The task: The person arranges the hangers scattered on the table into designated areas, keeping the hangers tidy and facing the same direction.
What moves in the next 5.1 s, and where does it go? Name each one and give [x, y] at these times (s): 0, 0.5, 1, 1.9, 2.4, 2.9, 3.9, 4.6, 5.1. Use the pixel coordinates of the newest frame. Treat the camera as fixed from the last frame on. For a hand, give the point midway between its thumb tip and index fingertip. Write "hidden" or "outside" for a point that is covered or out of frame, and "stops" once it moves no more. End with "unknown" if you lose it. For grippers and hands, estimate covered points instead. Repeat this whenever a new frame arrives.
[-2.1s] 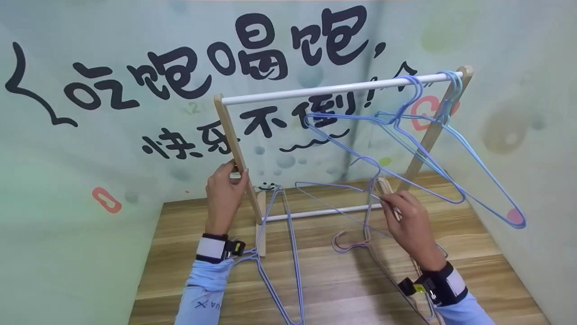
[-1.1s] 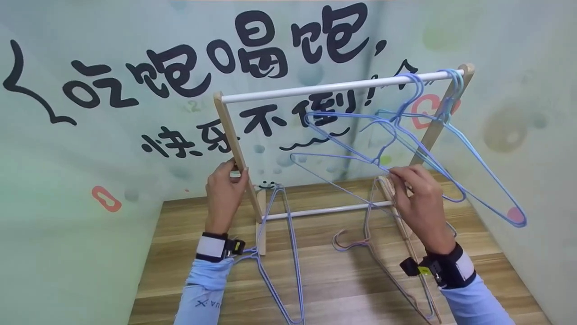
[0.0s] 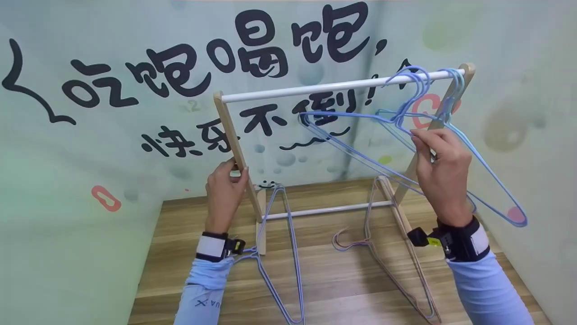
right hand: [411, 128] [408, 123] [403, 129] [401, 145] [389, 169] [376, 196] [371, 234] [367, 238] [369, 240]

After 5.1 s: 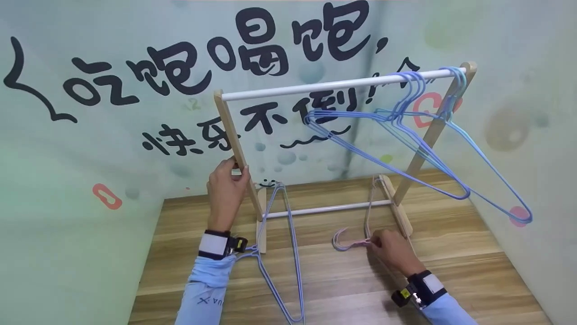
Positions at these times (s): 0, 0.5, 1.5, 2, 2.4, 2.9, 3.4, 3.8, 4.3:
pink wire hanger: [383, 244] [384, 242] [390, 235] [391, 232] [388, 230] [388, 228] [388, 224] [388, 221] [388, 212]
right hand: [369, 240] [370, 237] [381, 229] [385, 224] [387, 220] [386, 217] [387, 212] [386, 208] [387, 197]

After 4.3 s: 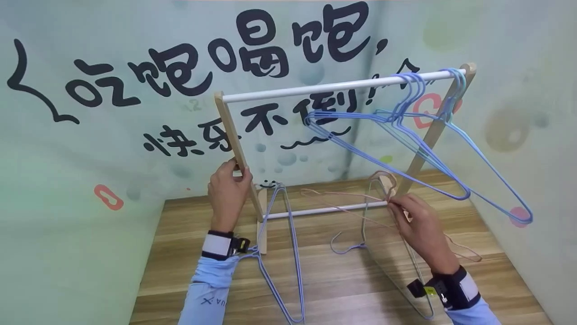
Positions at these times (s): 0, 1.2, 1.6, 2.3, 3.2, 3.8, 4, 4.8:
pink wire hanger: [388, 213] [393, 189] [396, 181] [401, 168] [404, 148] [401, 135] [402, 131] [392, 136]
right hand: [387, 198] [394, 175] [398, 166] [405, 152] [408, 130] [405, 117] [405, 113] [393, 113]

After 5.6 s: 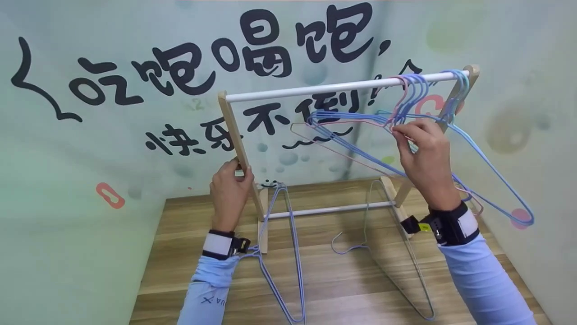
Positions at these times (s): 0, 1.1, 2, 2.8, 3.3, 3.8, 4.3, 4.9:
right hand: [392, 125] [375, 167] [377, 198] [373, 223] [368, 233] [365, 241] stops

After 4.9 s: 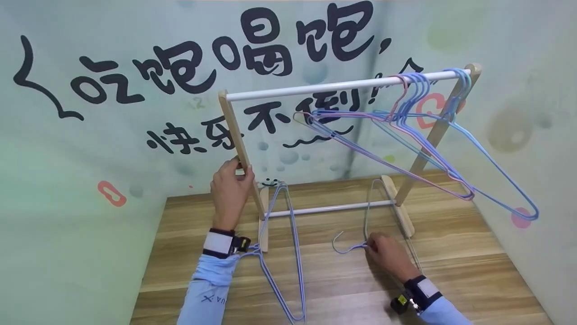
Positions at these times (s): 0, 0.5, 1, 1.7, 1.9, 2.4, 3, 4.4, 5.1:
blue wire hanger: [381, 248] [380, 249] [380, 248] [378, 248] [377, 247] [377, 244] [370, 241] [374, 232] [373, 230]
right hand: [366, 241] [365, 242] [365, 241] [363, 242] [363, 241] [363, 237] [361, 233] [372, 220] [372, 218]

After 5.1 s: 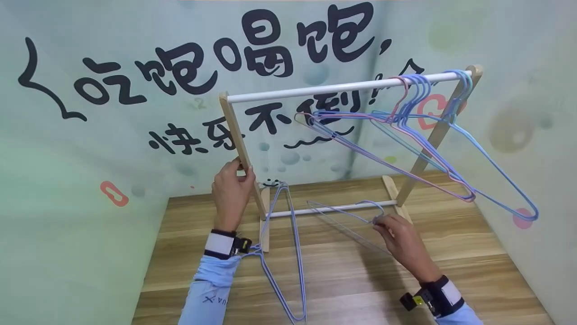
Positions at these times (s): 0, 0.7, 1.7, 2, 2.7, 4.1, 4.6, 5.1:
blue wire hanger: [373, 231] [373, 221] [374, 203] [374, 197] [376, 185] [386, 146] [388, 134] [383, 133]
right hand: [372, 219] [375, 209] [376, 189] [376, 183] [378, 169] [392, 128] [391, 115] [387, 115]

